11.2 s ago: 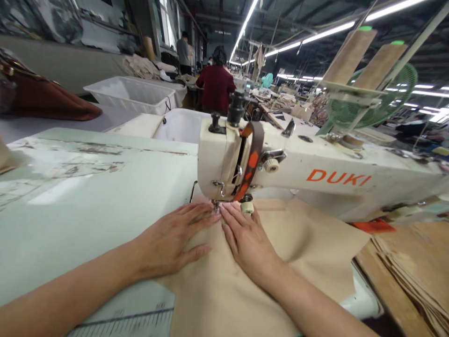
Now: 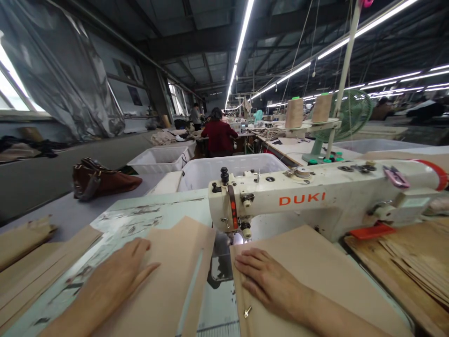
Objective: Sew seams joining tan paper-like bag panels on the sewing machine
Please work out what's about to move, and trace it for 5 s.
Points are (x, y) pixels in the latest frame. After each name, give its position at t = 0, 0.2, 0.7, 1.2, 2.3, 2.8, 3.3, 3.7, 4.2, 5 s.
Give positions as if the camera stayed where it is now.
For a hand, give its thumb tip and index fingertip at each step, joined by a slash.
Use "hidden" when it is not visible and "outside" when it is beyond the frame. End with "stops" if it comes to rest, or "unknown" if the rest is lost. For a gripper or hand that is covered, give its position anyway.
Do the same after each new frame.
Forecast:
tan panel with zipper: (309, 286) (307, 287) (307, 298) (316, 303) (300, 277) (300, 278) (297, 282) (300, 283) (299, 290) (298, 287)
tan panel with slit: (154, 286) (159, 288) (187, 313) outside (200, 282) (197, 286) (193, 293) (193, 290) (193, 302) (193, 294)
left hand: (164, 259)/(164, 244) (197, 236)/(202, 221) (217, 233)/(217, 235) (232, 260)/(235, 256) (225, 273)/(239, 252) (221, 274)/(242, 258) (224, 279)/(231, 254) (224, 263)/(226, 245) (231, 283)/(236, 259) (232, 286)/(235, 258)
right hand: (245, 284)/(233, 266) (245, 285)/(232, 264) (243, 287)/(233, 266) (247, 289)/(236, 281) (251, 285)/(232, 272) (251, 290)/(232, 271) (250, 293)/(231, 273) (247, 291)/(230, 271) (250, 291)/(231, 269) (250, 256)/(240, 253)

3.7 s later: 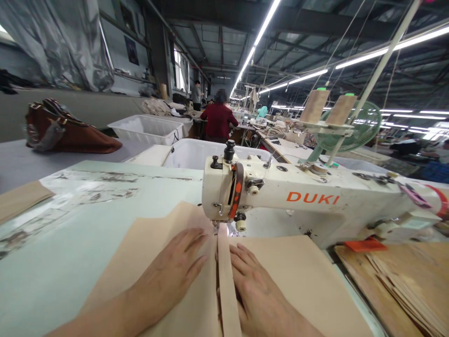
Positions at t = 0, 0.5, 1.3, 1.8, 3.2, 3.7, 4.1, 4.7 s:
tan panel with zipper: (288, 290) (285, 297) (286, 295) (285, 290) (280, 263) (293, 292) (298, 303) (295, 297)
tan panel with slit: (161, 281) (158, 296) (160, 287) (158, 286) (167, 262) (160, 311) outside outside
left hand: (205, 254)/(210, 235) (208, 279)/(219, 252) (209, 282)/(219, 250) (209, 284)/(219, 252) (208, 269)/(221, 236) (206, 307)/(215, 263) outside unknown
right hand: (227, 291)/(211, 264) (230, 292)/(212, 263) (238, 252)/(226, 247) (233, 262)/(215, 248) (229, 253)/(216, 234) (249, 288)/(235, 267) outside outside

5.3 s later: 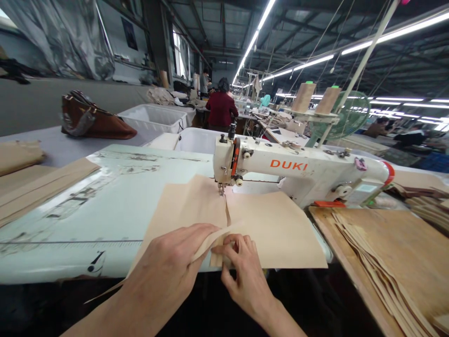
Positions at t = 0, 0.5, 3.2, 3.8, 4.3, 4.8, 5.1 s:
tan panel with zipper: (270, 227) (270, 227) (268, 215) (264, 209) (266, 207) (266, 207) (265, 202)
tan panel with slit: (179, 225) (177, 227) (186, 210) (189, 199) (189, 199) (190, 198) (190, 193)
right hand: (227, 266)/(213, 250) (231, 263)/(221, 257) (222, 220)/(218, 212) (229, 211)/(218, 208) (228, 199)/(226, 197) (230, 192)/(227, 188) (232, 197)/(224, 193)

